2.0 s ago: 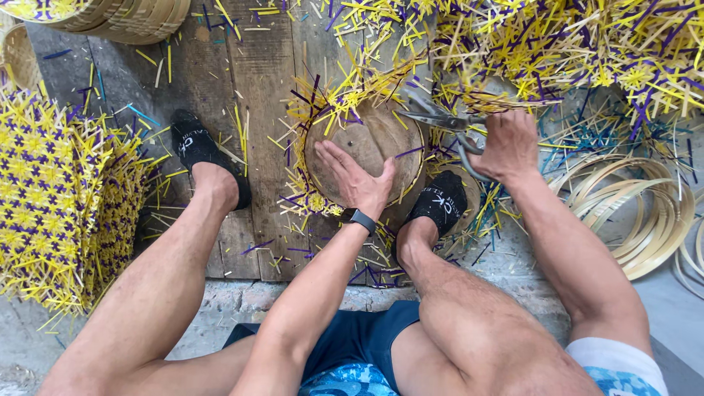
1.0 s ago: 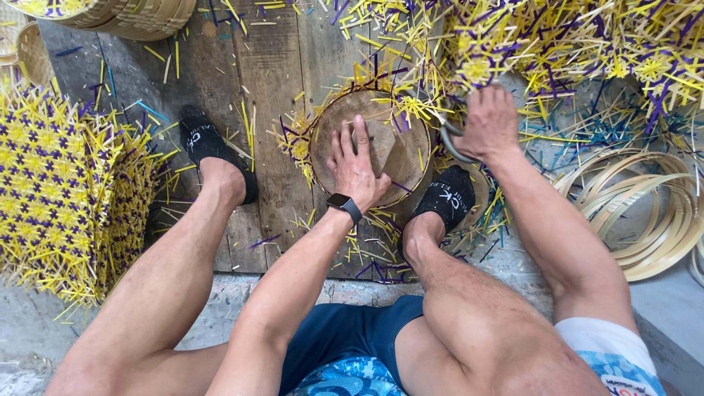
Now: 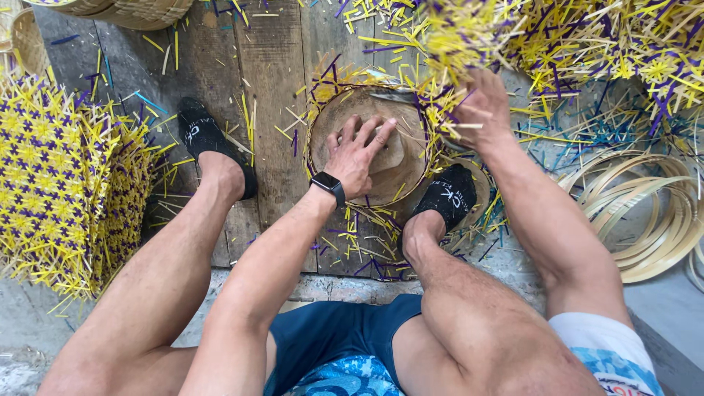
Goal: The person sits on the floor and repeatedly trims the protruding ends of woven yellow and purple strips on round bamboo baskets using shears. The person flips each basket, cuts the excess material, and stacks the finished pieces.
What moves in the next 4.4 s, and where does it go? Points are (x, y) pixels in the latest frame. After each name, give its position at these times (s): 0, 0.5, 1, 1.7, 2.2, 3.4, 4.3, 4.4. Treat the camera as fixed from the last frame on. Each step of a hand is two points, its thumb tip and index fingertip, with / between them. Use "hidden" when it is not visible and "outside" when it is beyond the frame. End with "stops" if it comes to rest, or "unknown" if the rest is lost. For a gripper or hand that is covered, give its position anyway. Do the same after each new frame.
large metal shears: (431, 108) (423, 101) (428, 99) (432, 101) (428, 97) (528, 93) (510, 101) (510, 101)
round wooden mold with handle: (368, 145) (368, 138) (367, 138) (372, 138) (365, 138) (376, 144) (386, 150) (387, 149)
round yellow and purple woven basket: (368, 145) (368, 138) (367, 138) (372, 138) (365, 138) (376, 144) (386, 150) (387, 149)
ragged yellow and purple woven offcut: (460, 55) (457, 96) (450, 118) (453, 137) (438, 141) (478, 49) hidden hidden
left hand: (361, 179)/(393, 120) (400, 161)/(380, 113) (388, 180)/(392, 131) (399, 169)/(388, 110) (379, 176)/(399, 122) (465, 13)/outside (400, 97)/(394, 91) (402, 97)/(396, 92)
right hand: (464, 106)/(471, 99) (454, 109)/(460, 92) (466, 98)/(471, 94) (486, 106)/(482, 89) (463, 116)/(478, 100) (525, 108)/(530, 106) (423, 150)/(429, 150) (426, 149)/(431, 152)

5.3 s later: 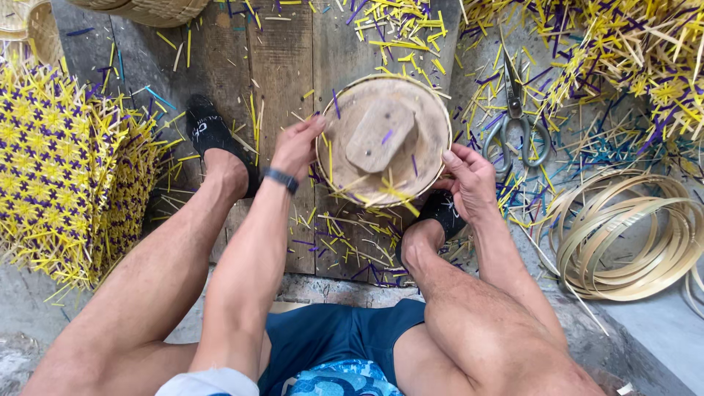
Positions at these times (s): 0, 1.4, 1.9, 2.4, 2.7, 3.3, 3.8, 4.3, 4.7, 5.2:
large metal shears: (515, 113) (515, 113) (512, 133) (467, 132) (469, 129) (475, 124) (511, 107) stops
round wooden mold with handle: (383, 139) (369, 136) (365, 116) (377, 151) (374, 149) (373, 148) (373, 147) (413, 123) (427, 168) (403, 118)
round yellow and purple woven basket: (383, 141) (369, 137) (365, 116) (376, 151) (373, 149) (373, 148) (373, 147) (403, 110) (345, 100) (319, 106)
left hand: (323, 121)/(328, 120) (321, 142)/(323, 127) (402, 137)/(338, 91) (382, 185)/(401, 121) (378, 184)/(400, 119) (378, 182)/(401, 116) (312, 113)/(314, 116) (384, 141)/(371, 110) (295, 77)/(290, 61) (235, 58)/(256, 67)
right hand: (449, 159)/(444, 153) (499, 150)/(505, 144) (498, 169)/(514, 154) (472, 152)/(496, 141) (474, 151)/(495, 143) (478, 147)/(498, 149) (401, 169)/(427, 152) (381, 148)/(406, 124) (447, 186)/(439, 151) (454, 158)/(419, 157)

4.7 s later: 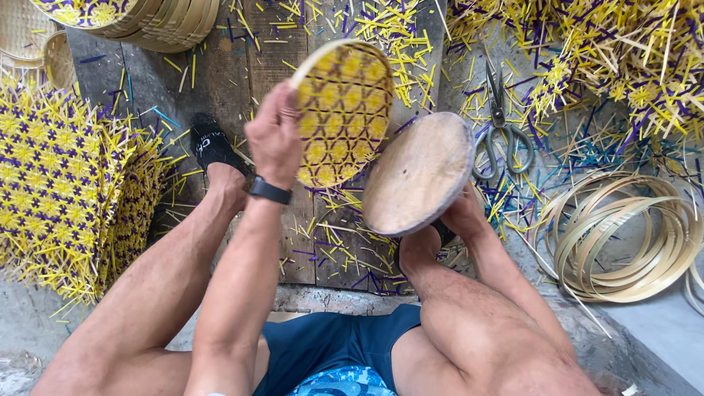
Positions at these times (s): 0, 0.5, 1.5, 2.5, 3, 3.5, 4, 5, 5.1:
round wooden mold with handle: (419, 174) (394, 129) hidden (351, 114) stops
round yellow and purple woven basket: (339, 113) (311, 123) (354, 131) outside outside outside outside stops
yellow and purple woven mat: (57, 185) (57, 185) (57, 185) (57, 185) (57, 185) (57, 185) outside outside outside
left hand: (292, 93)/(287, 79) (237, 78)/(256, 86) (372, 218)/(369, 168) (147, 16)/outside (126, 1)/outside (139, 1)/outside (133, 186)/(77, 171) (137, 173)/(134, 176) (164, 183)/(103, 164)
right hand: (440, 192)/(431, 159) (446, 166)/(413, 166) (430, 184)/(428, 176) (437, 174)/(436, 166) (436, 174)/(435, 167) (436, 172)/(434, 163) (435, 164)/(433, 157) (436, 157)/(433, 150) (436, 156)/(433, 150)

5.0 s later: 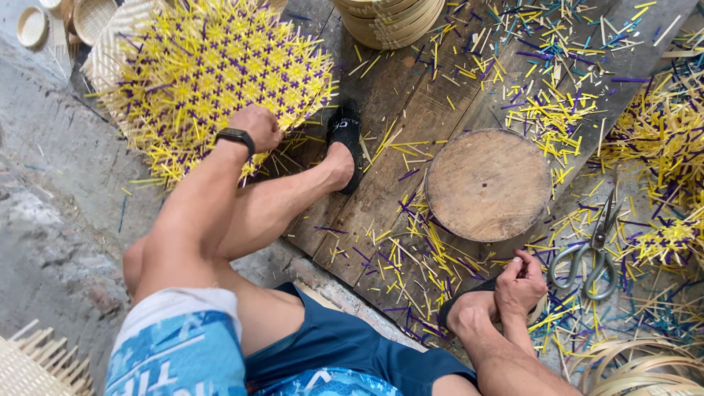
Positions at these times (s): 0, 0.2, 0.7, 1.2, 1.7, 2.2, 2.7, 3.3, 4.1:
yellow and purple woven mat: (225, 79) (227, 73) (226, 72) (225, 58) (223, 44) (206, 10) (511, 20) (488, 189) (491, 184)
left hand: (274, 129)/(267, 129) (287, 148)/(256, 108) (262, 140)/(246, 127) unknown
right hand: (518, 259)/(517, 252) (518, 259)/(518, 252) (518, 258)/(518, 251) (518, 258)/(517, 251) (520, 263)/(519, 256) (520, 266)/(521, 259) (554, 254)/(541, 246) (528, 239)/(533, 234) (528, 229)/(535, 236)

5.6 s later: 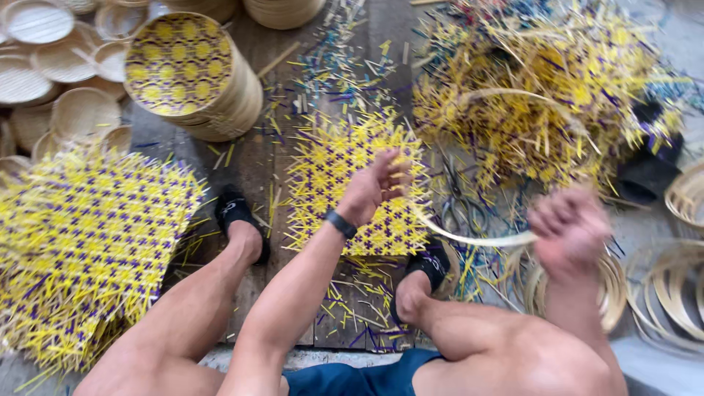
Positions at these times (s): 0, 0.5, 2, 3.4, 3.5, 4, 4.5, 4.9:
thin bamboo hoop: (500, 167) (410, 175) (390, 179) (362, 199) stops
left hand: (381, 159)/(393, 153) (327, 147)/(340, 161) (303, 141)/(305, 164) (312, 205)/(308, 197) (313, 206)/(308, 198) (313, 203)/(306, 196) stops
right hand: (584, 193)/(579, 218) (495, 148)/(471, 154) (454, 118)/(460, 150) (411, 197)/(411, 189) (411, 198)/(412, 190) (408, 196)/(411, 189) (410, 197)/(413, 191) (405, 200)/(409, 187)

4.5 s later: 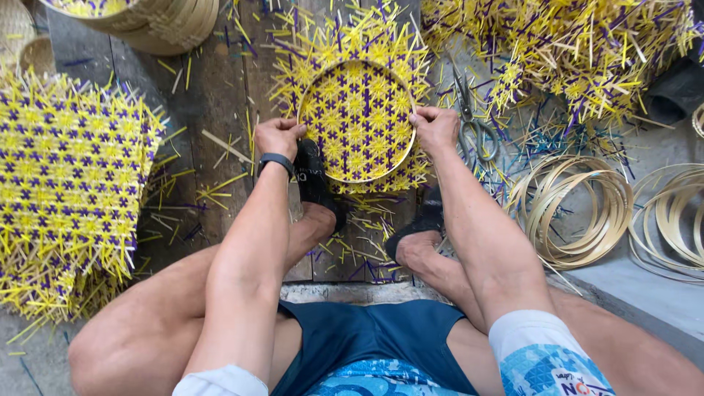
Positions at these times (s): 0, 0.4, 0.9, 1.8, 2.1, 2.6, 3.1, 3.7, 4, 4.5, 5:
large metal shears: (468, 118) (468, 118) (468, 118) (468, 118) (468, 118) (468, 118) (469, 135) (417, 131) (454, 133) (441, 130) (439, 128)
round wooden mold with handle: hidden hidden hidden hidden hidden (346, 135) (356, 135) (353, 145) (357, 140) (365, 143) (363, 148)
yellow and purple woven mat: (354, 110) (354, 110) (358, 103) (359, 119) (396, 103) (356, 133) (364, 119) (355, 130) (360, 125) (371, 128) (372, 135)
thin bamboo hoop: (356, 121) (356, 126) (367, 128) (358, 132) (384, 100) (346, 135) (356, 135) (353, 145) (357, 140) (365, 143) (363, 148)
left hand: (302, 128)/(293, 122) (304, 125)/(296, 119) (353, 73)/(352, 73) (358, 77)/(348, 74) (376, 102)/(368, 68) (334, 181)/(332, 146) (383, 164)/(370, 113) (381, 172)/(355, 118) (380, 167)/(362, 115) (388, 168)/(370, 120) (376, 178)/(376, 127)
right hand: (413, 117)/(417, 109) (407, 121)/(412, 105) (333, 191)/(333, 148) (425, 67)/(421, 68) (579, 107)/(584, 106) (455, 158)/(475, 139) (458, 177)/(469, 166) (395, 163)/(398, 179) (440, 169)/(462, 165) (448, 155)/(458, 149) (434, 142)/(452, 132)

